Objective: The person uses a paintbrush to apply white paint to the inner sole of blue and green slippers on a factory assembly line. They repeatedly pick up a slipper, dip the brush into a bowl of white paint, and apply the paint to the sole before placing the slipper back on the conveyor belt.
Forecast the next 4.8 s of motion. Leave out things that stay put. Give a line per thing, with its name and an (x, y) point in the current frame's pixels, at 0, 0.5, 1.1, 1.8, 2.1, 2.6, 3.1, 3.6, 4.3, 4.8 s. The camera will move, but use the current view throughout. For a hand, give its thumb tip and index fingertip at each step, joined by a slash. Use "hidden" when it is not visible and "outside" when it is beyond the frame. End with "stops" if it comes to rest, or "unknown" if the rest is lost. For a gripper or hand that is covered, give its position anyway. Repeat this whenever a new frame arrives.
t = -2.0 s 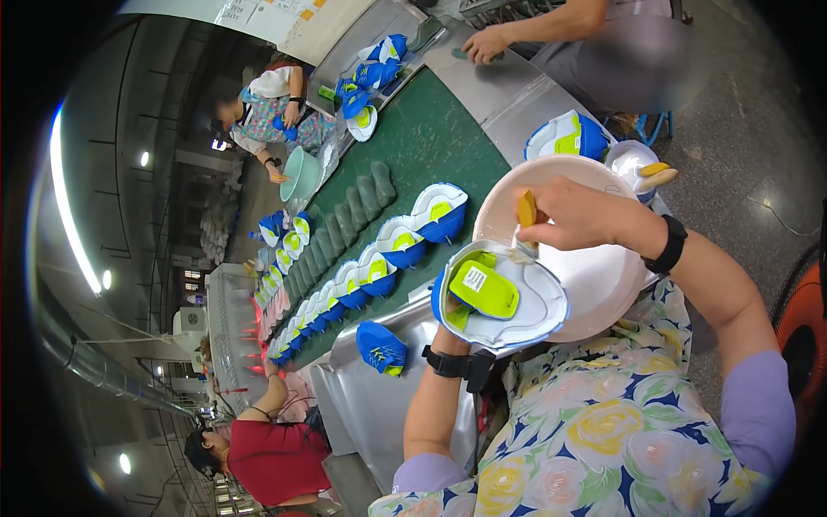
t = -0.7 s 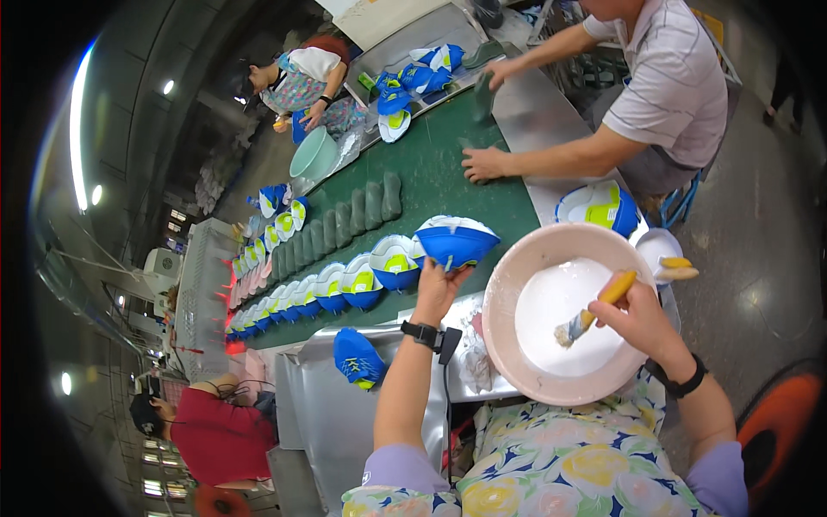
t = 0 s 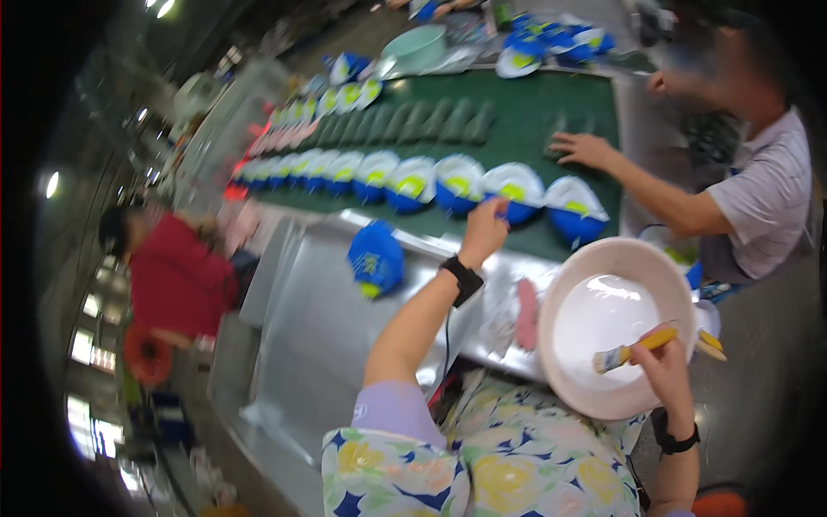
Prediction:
yellow-handled paintbrush: (633, 350) (626, 348) (593, 348) (681, 298) (690, 286) (658, 314) (635, 336) (653, 313) (668, 297) (695, 299)
blue and green shoe upper: (376, 258) (389, 260) (421, 259) (533, 292) (596, 289) (610, 266) (585, 320) (599, 328) (613, 327) (617, 327)
left hand: (494, 224)/(499, 203) (377, 274)/(359, 255) (419, 274)/(429, 256) (502, 255)/(512, 229) (560, 251)/(574, 233) (559, 247)/(559, 211) (577, 280)/(592, 282) (577, 285)/(605, 288) (589, 282)/(616, 282) (609, 276)/(617, 267)
right hand: (636, 349)/(643, 346) (628, 348)/(634, 345) (588, 356)/(596, 346) (672, 306)/(679, 297) (680, 292)/(688, 286) (658, 314)/(655, 310) (644, 341)/(640, 331) (645, 325)/(652, 312) (657, 314)/(665, 301) (687, 313)/(694, 300)

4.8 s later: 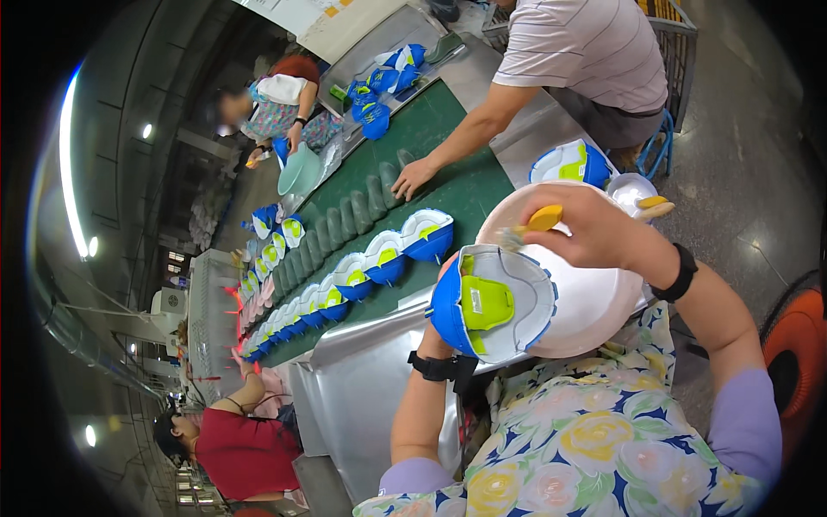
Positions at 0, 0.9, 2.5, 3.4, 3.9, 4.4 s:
yellow-handled paintbrush: (531, 226) (533, 256) (590, 270) (597, 262) (609, 223) (616, 231)
blue and green shoe upper: (492, 302) (455, 268) (437, 218) stops
left hand: (463, 267)/(475, 250) (425, 268)/(419, 251) (422, 339)/(421, 339) (429, 335)/(428, 334) stops
right hand: (532, 245)/(531, 228) (528, 251)/(542, 258) (577, 278)/(591, 271) (593, 263)/(601, 257) (630, 210)/(615, 217) (633, 218)/(621, 221)

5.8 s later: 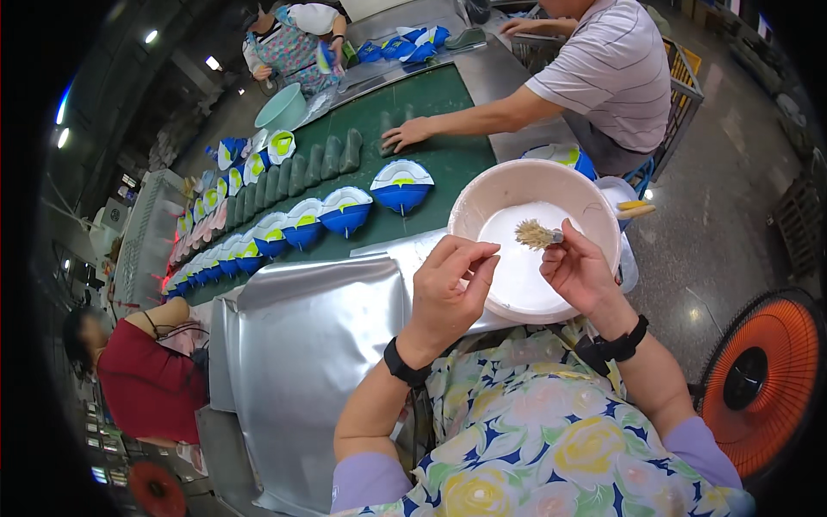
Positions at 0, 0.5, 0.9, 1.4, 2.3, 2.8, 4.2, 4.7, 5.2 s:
yellow-handled paintbrush: (545, 237) (535, 239) (552, 229) (558, 232) (556, 230) (565, 220) (555, 220) (559, 215) (556, 207)
left hand: (492, 262)/(493, 249) (501, 254)/(506, 242) (464, 237)/(463, 234) (466, 239)/(463, 229) (543, 247)/(547, 234) (544, 239)/(540, 225) (548, 233)/(552, 223) (542, 228)/(546, 222) (529, 218)/(527, 215)
right hand: (570, 219)/(560, 233) (560, 222)/(551, 234) (575, 216)/(565, 227) (575, 212)/(563, 223) (569, 214)/(559, 217) (568, 213)/(554, 212) (569, 207)/(556, 206) (575, 205)/(563, 205) (575, 203)/(563, 204)

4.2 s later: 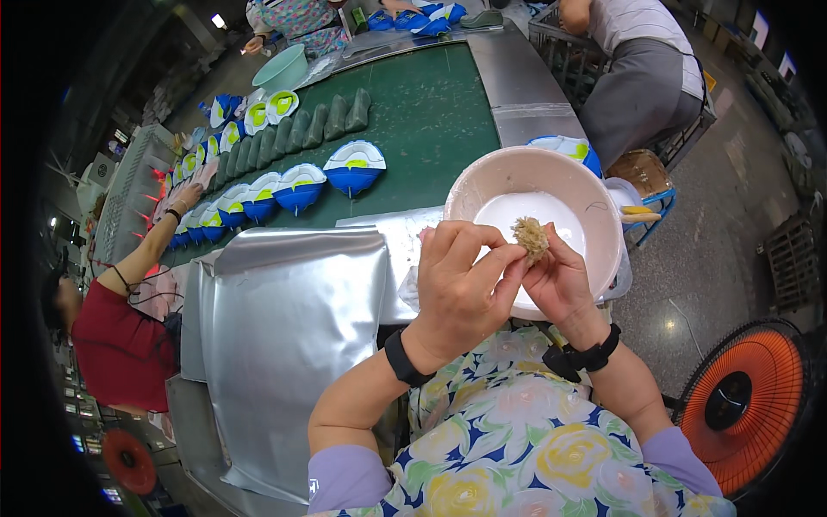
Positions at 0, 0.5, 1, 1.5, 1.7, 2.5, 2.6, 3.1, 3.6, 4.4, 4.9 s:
yellow-handled paintbrush: (531, 238) (537, 231) (534, 221) (564, 212) (566, 215) (556, 218) (556, 219) (554, 217) (559, 215) (563, 209) (572, 203)
left hand: (511, 264)/(516, 253) (506, 253)/(511, 247) (494, 233)/(492, 229) (421, 240)/(421, 236) (434, 240)/(435, 221) (521, 234)/(534, 222) (524, 233)/(536, 222) (533, 228)/(536, 220) (535, 224)/(538, 215) (523, 219)/(527, 210) (465, 215)/(464, 203)
right hand: (552, 224)/(535, 220) (561, 223)/(545, 219) (561, 219)/(545, 218) (577, 213)/(570, 218) (579, 214)/(573, 221) (582, 214)/(567, 215) (582, 213)/(567, 214) (578, 211)/(564, 213) (582, 209)/(567, 209) (584, 208)/(575, 205) (594, 201)/(581, 202)

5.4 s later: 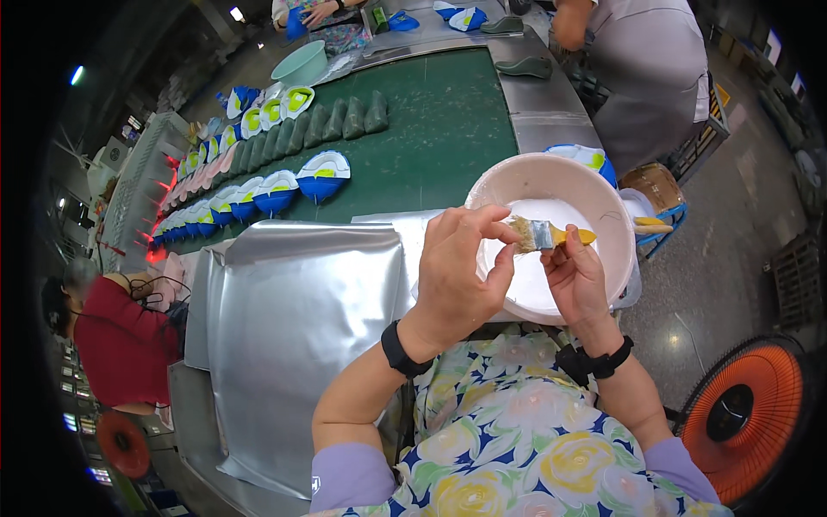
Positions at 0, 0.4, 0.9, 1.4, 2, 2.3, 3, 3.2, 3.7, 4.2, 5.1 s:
yellow-handled paintbrush: (550, 235) (554, 235) (556, 234) (549, 232) (582, 226) (595, 234) (582, 244) (577, 239) (585, 228) stops
left hand: (501, 249)/(502, 212) (505, 250)/(509, 214) (500, 242)/(490, 219) (498, 226)/(481, 208) (437, 234)/(436, 221) (473, 221)/(476, 208) (512, 223)/(522, 213) (524, 230)/(540, 219) (526, 224)/(533, 215) (557, 243)/(564, 232) (566, 244)/(575, 236)
right hand: (578, 229)/(562, 226) (581, 229)/(568, 225) (580, 234)/(576, 225) (563, 236)/(569, 228) (604, 216)/(596, 219) (605, 216)/(595, 227) (596, 218)/(577, 222) (599, 217)/(578, 215) (612, 217)/(599, 206) (606, 216)/(590, 213) (606, 216)/(590, 213)

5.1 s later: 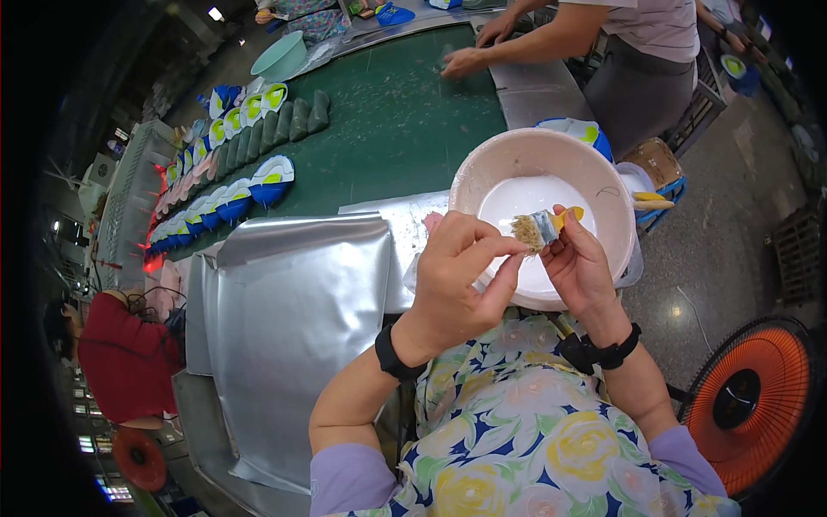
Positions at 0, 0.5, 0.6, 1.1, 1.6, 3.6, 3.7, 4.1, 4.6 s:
yellow-handled paintbrush: (548, 226) (548, 223) (548, 222) (595, 200) (583, 213) (587, 213) (591, 213) (604, 204) (585, 206)
crumpled white rag: hidden hidden hidden hidden (432, 274) (401, 267) stops
bunch of blue shoe uppers: hidden hidden hidden hidden hidden (290, 360) (290, 360) (290, 352) (296, 263)
left hand: (509, 260)/(520, 251) (512, 254)/(514, 247) (514, 254)/(514, 248) (448, 206)/(448, 202) (425, 266)/(423, 262) (391, 233)/(380, 236) (384, 234)/(377, 234) (299, 323)/(274, 310) (272, 283)/(264, 271)
right hand: (575, 211)/(556, 208) (575, 210)/(556, 204) (575, 210)/(557, 203) (612, 199)/(601, 189) (608, 205)/(595, 201) (607, 206)/(597, 197) (609, 206)/(599, 196) (618, 201)/(607, 190) (606, 195)/(594, 184)

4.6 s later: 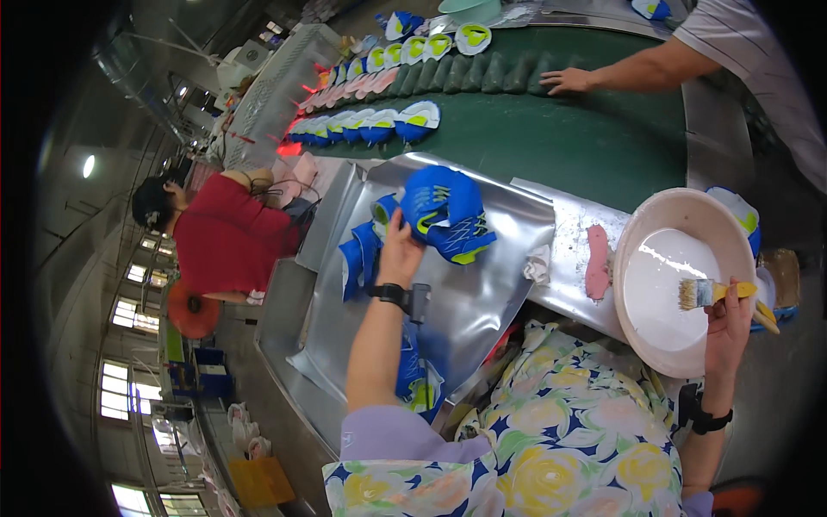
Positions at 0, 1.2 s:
bunch of blue shoe uppers: (442, 215) (492, 229)
left hand: (410, 223)/(405, 208) (467, 274)/(446, 255)
right hand: (738, 293)/(733, 275) (721, 276)/(724, 276)

